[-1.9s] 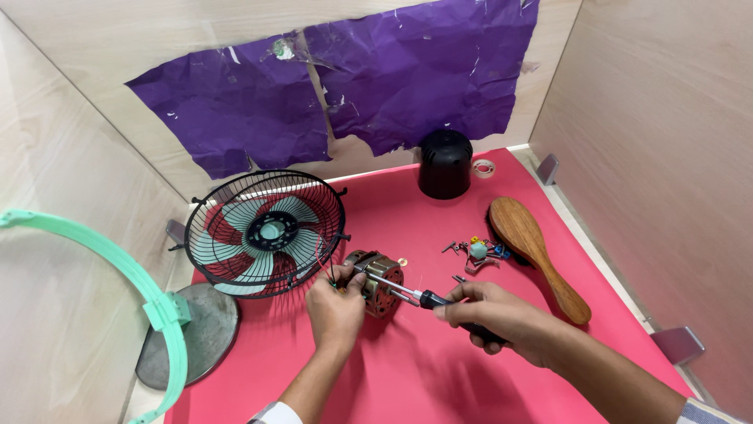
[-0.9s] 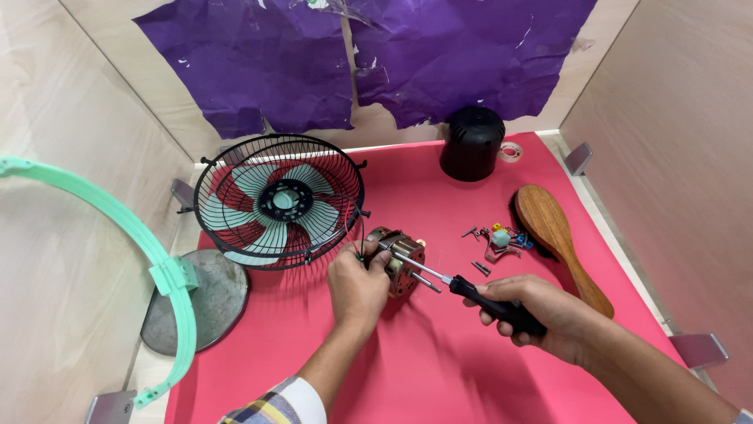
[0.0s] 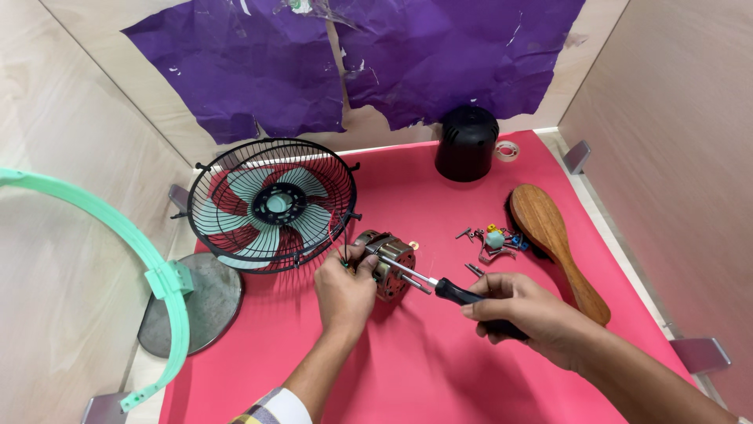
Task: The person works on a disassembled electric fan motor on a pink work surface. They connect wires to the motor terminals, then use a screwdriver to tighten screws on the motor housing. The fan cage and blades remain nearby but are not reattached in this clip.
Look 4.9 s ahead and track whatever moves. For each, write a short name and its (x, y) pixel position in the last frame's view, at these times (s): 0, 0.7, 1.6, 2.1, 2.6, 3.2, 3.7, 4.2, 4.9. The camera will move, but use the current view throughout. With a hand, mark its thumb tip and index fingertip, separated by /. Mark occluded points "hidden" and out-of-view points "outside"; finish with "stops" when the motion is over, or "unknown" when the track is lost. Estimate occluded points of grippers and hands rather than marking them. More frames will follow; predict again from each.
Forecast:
right hand: (464, 310)/(467, 308) (467, 286)/(466, 309) (460, 324)/(463, 314) (460, 315)/(466, 312) (467, 290)/(457, 307) (460, 288)/(458, 306) (459, 311)/(466, 304) (457, 321)/(461, 311) (468, 300)/(467, 315)

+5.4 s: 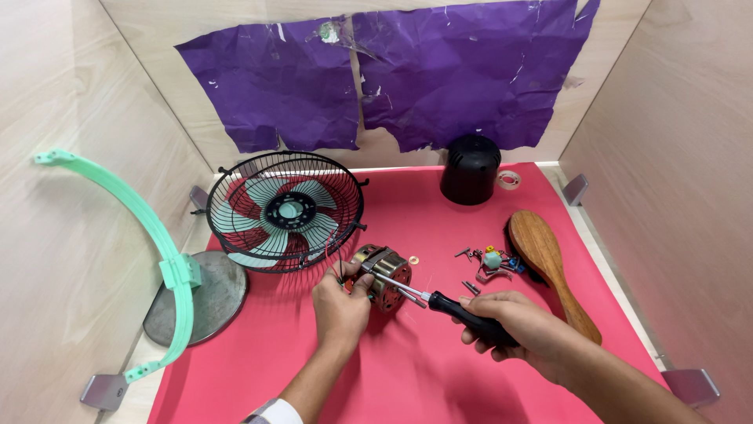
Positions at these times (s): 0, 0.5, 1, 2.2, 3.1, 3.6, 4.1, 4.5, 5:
metal fan motor with wires: (381, 276) (380, 275) (380, 274) (377, 274) (374, 280) (375, 290) (376, 293) (376, 293) (383, 287)
black-handled screwdriver: (439, 302) (441, 302) (440, 304) (431, 296) (458, 274) (453, 273) stops
left hand: (366, 274)/(359, 269) (368, 276)/(359, 271) (368, 276)/(358, 272) (363, 273)/(354, 268) (365, 293)/(347, 262) (371, 311)/(352, 277) (311, 260)/(315, 295) (356, 233)/(328, 212) (394, 299)/(377, 265)
right hand: (461, 302)/(465, 321) (466, 307)/(473, 321) (459, 311)/(470, 325) (448, 304)/(447, 309) (467, 290)/(472, 283) (459, 293)/(469, 279) (456, 294)/(465, 277) (408, 314)/(419, 274) (386, 318)/(395, 275)

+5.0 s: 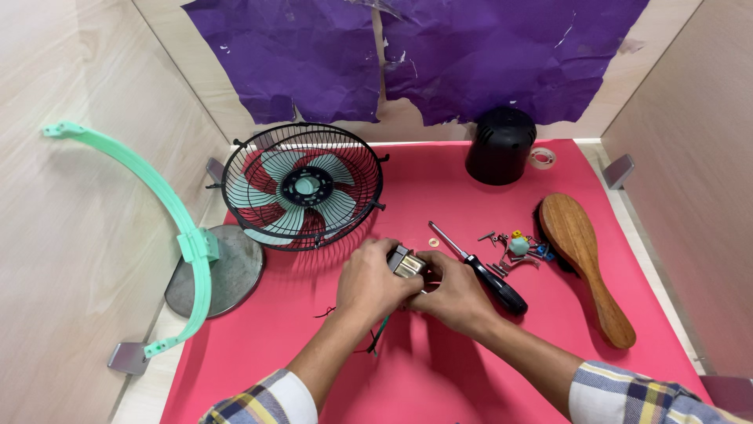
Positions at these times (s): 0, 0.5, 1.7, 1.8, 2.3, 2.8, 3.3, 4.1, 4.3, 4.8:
metal fan motor with wires: (402, 271) (402, 273) (383, 265) (384, 265) (386, 264) (397, 269) stops
small metal screw: (500, 269) (500, 269) (500, 266) (502, 267) (489, 265) (438, 264) (435, 261) (433, 269) stops
left hand: (413, 284)/(396, 247) (411, 287)/(392, 250) (403, 286)/(367, 251) (404, 286)/(367, 247) (417, 275)/(386, 238) (430, 261)/(426, 255) (431, 259)/(425, 260) (424, 258)/(419, 268) (427, 249)/(419, 266) (424, 251)/(417, 264)
right hand: (405, 303)/(415, 258) (400, 303)/(412, 254) (513, 269)/(508, 262) (513, 271)/(510, 262) (495, 270)/(496, 260) (446, 266)/(443, 256) (447, 258)/(438, 253) (438, 268)/(450, 256) stops

